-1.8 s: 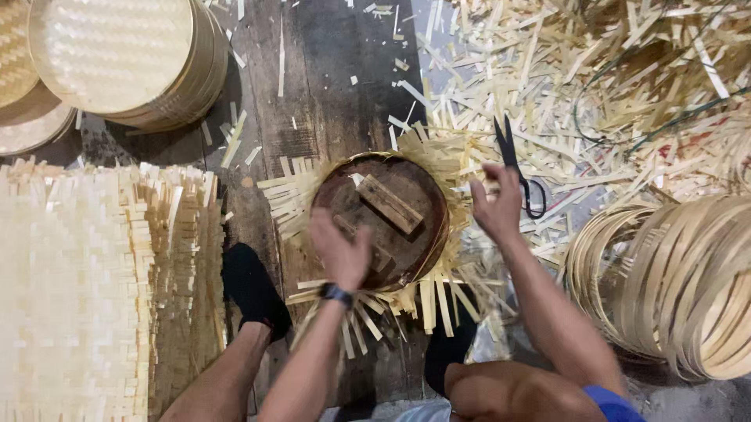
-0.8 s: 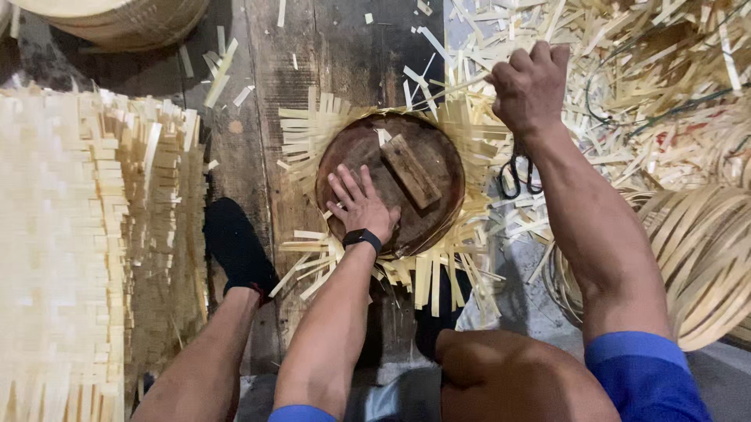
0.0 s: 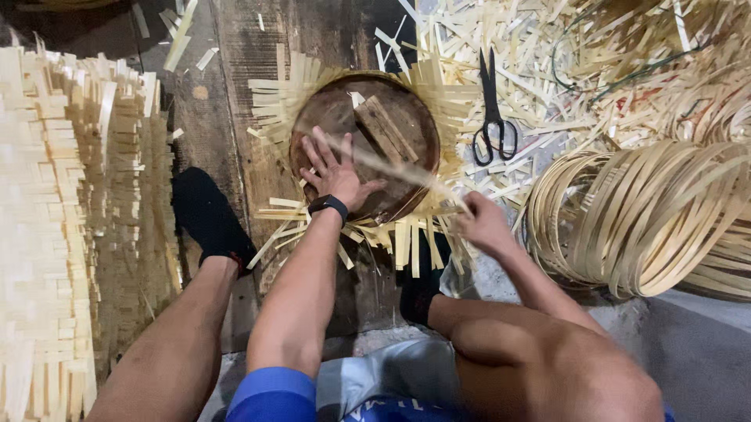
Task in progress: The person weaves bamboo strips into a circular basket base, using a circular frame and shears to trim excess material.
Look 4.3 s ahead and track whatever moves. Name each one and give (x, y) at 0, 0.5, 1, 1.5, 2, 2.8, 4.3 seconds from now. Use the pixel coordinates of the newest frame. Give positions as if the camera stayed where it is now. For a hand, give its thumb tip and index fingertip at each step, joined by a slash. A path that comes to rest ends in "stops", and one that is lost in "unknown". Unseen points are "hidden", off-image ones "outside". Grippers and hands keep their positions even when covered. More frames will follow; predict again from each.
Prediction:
round wooden mold with handles: (365, 148) (372, 149) (369, 151) (346, 153) stops
round woven bamboo tray: (365, 152) (372, 153) (369, 156) (347, 158) stops
bunch of long bamboo strips: (393, 169) (608, 193) (429, 132) (612, 198) (461, 153) (371, 160) (367, 102)
left hand: (386, 188)/(346, 133) (388, 188)/(350, 138) (386, 188)/(348, 140) (364, 191)/(314, 148) (278, 229)/(263, 228) (254, 187)/(244, 187) (249, 220)/(242, 221)
right hand: (455, 216)/(460, 217) (609, 170)/(591, 182) (449, 220)/(458, 218) (627, 172)/(616, 189) (454, 195)/(446, 195) (424, 218)/(433, 212) (376, 146)/(392, 137)

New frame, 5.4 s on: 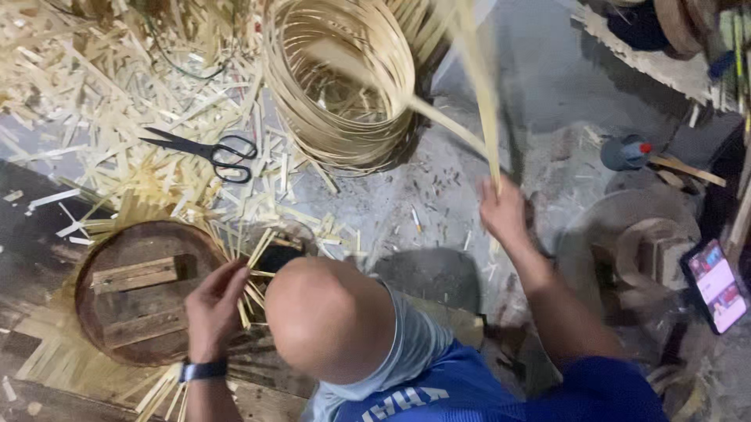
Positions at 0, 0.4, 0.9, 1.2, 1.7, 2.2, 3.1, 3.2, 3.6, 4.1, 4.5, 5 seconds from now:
black shears: (205, 151) (205, 151) (205, 151) (205, 151) (205, 151) (244, 164) (172, 218) (201, 201) (193, 201) (192, 203) (163, 227) (189, 220)
round wooden mold with handles: (150, 293) (150, 293) (150, 293) (150, 293) (150, 293) (165, 295) (174, 298) (179, 298) (183, 298) (182, 301) (181, 302) (179, 306)
round woven bamboo tray: (150, 297) (150, 297) (150, 297) (150, 297) (150, 297) (166, 298) (174, 300) (179, 300) (182, 299) (181, 302) (179, 303) (177, 307)
bunch of long bamboo strips: (481, 111) (478, 194) (401, 148) stops
small cigarette stub: (417, 219) (417, 219) (415, 214) (350, 230) hidden hidden hidden hidden hidden hidden hidden hidden
left hand: (246, 273)/(241, 260) (185, 299)/(175, 290) (166, 336)/(160, 331) (163, 321)/(152, 320) (158, 258)/(94, 300) (195, 274)/(119, 273) (196, 296)/(147, 266) (194, 303)/(158, 265) (185, 307)/(180, 271) (196, 313)/(177, 286) (165, 249)/(120, 323) (195, 260)/(114, 307)
right hand: (474, 187)/(475, 196) (464, 236)/(487, 218) (409, 226)/(420, 230) (360, 236)/(373, 237) (249, 171)/(252, 154) (255, 191)/(259, 174) (200, 205)/(198, 187) (216, 199)/(218, 186) (216, 198)/(216, 184) (204, 196)/(210, 183) (184, 212)/(181, 191) (201, 206)/(202, 194)

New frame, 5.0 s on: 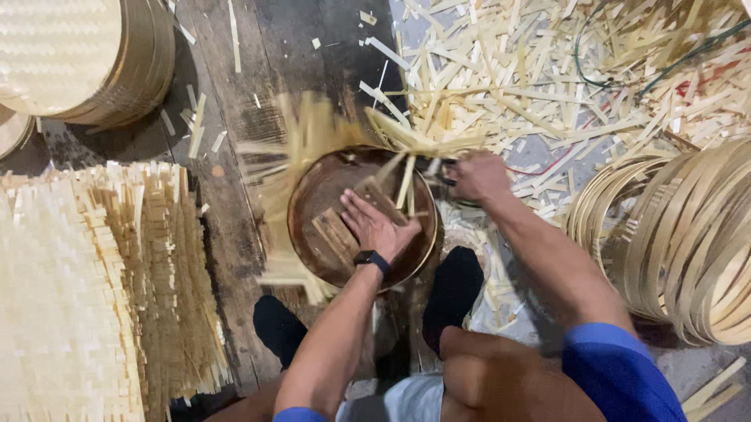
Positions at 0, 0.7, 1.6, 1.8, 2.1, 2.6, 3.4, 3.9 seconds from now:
black shears: (434, 171) (455, 174) (459, 177) (453, 175) (445, 171) (432, 165) (426, 174) (437, 192)
left hand: (415, 219)/(343, 191) (404, 255)/(365, 187) (379, 261)/(388, 214) (375, 255)/(390, 214) (356, 254)/(383, 226) (376, 225)/(330, 199) (395, 207)/(321, 196) (397, 208)/(322, 195)
right hand: (459, 180)/(471, 172) (459, 179)/(480, 174) (464, 190)/(477, 180) (452, 172)/(461, 170) (469, 178)/(484, 166) (466, 187)/(483, 174) (444, 193)/(466, 184) (452, 213)/(471, 209)

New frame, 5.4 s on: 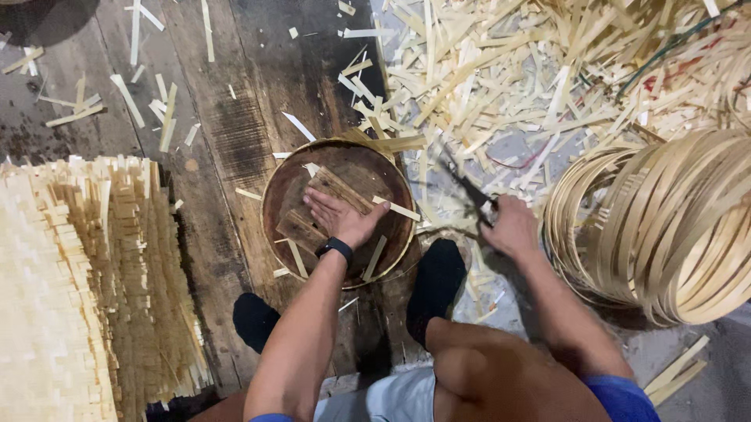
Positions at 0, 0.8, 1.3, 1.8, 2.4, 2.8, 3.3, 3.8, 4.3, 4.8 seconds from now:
black shears: (472, 192) (449, 200) (441, 189) (410, 169) (398, 160) (387, 154) (384, 156) (468, 142) (473, 152) (473, 152)
left hand: (385, 202)/(308, 190) (428, 205)/(432, 203) (389, 188)/(312, 178) (382, 199)/(315, 188) (383, 216)/(324, 182) (379, 228)/(333, 181) (369, 250)/(347, 187) (358, 243)/(356, 189) (357, 145)/(349, 147) (293, 152)/(284, 160)
right hand: (481, 216)/(496, 206) (466, 230)/(492, 207) (454, 212)/(474, 195) (425, 190)/(449, 168) (419, 170)/(443, 159) (419, 175)/(439, 154) (413, 178)/(436, 155) (471, 172)/(495, 164) (409, 206)/(415, 206) (407, 225)/(416, 223)

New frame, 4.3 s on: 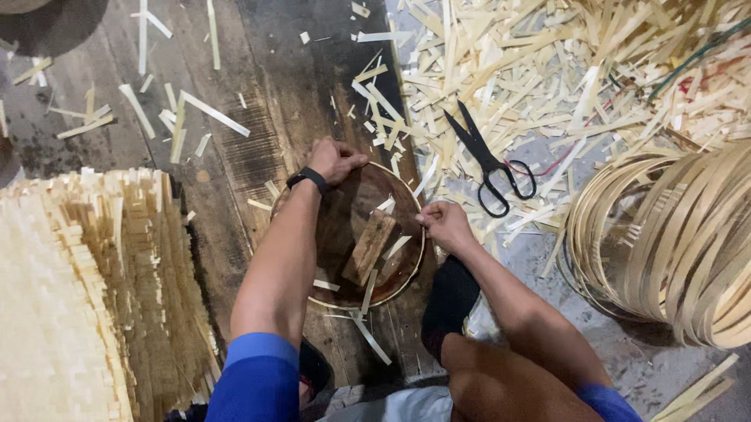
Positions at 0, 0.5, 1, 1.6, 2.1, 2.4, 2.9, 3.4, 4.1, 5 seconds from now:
round wooden mold with handles: (349, 234) (349, 234) (349, 234) (342, 211) (343, 204) (341, 211) (329, 248) (408, 280) (379, 215) (344, 196)
round woven bamboo tray: (349, 236) (346, 233) (345, 234) (338, 217) (338, 212) (343, 211) (344, 226) (293, 179) outside outside
square woven bamboo mat: (53, 305) (53, 305) (53, 305) (53, 305) (53, 305) (53, 305) (53, 305) (53, 305) (53, 305) (28, 319)
left hand: (366, 157)/(357, 158) (299, 162)/(289, 169) (275, 216)/(266, 227) (303, 264)/(307, 267) (323, 268)/(323, 271) (292, 251)/(299, 254) (271, 264)/(287, 259) (316, 239)/(319, 234) (287, 216)/(314, 210) (62, 324)/(70, 327)
right hand: (418, 217)/(424, 217) (415, 237)/(425, 235) (416, 242)/(419, 243) (416, 230)/(418, 232) (414, 229)/(419, 231) (368, 258)/(362, 222) (354, 301)/(346, 251) (427, 340)/(443, 278) (456, 211)/(432, 193) (424, 221)/(416, 232)

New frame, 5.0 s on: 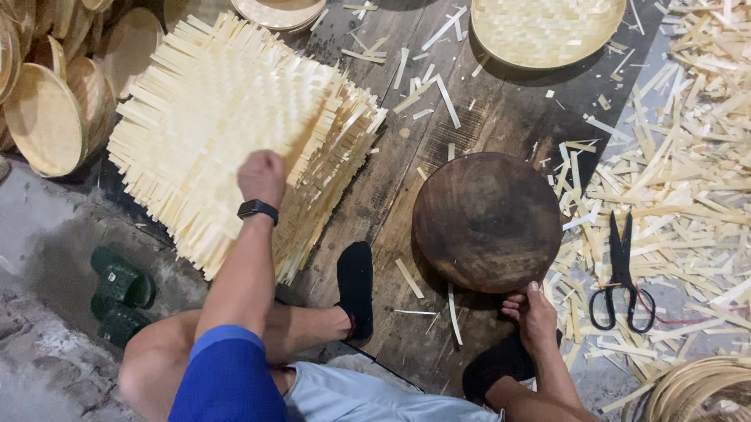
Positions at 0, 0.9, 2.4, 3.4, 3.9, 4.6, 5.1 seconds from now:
square woven bamboo mat: (223, 141) (281, 56) (509, 194) (504, 197) (515, 206) (513, 216) (515, 215)
left hand: (278, 154)/(275, 159) (208, 80)/(216, 97) (453, 238)/(424, 194) (450, 288)/(479, 248) (464, 291)/(490, 248) (472, 282)/(487, 244) (481, 269)/(485, 234)
right hand: (536, 285)/(518, 291) (545, 290)/(527, 291) (530, 263)/(568, 249) (526, 263)/(564, 248) outside outside outside

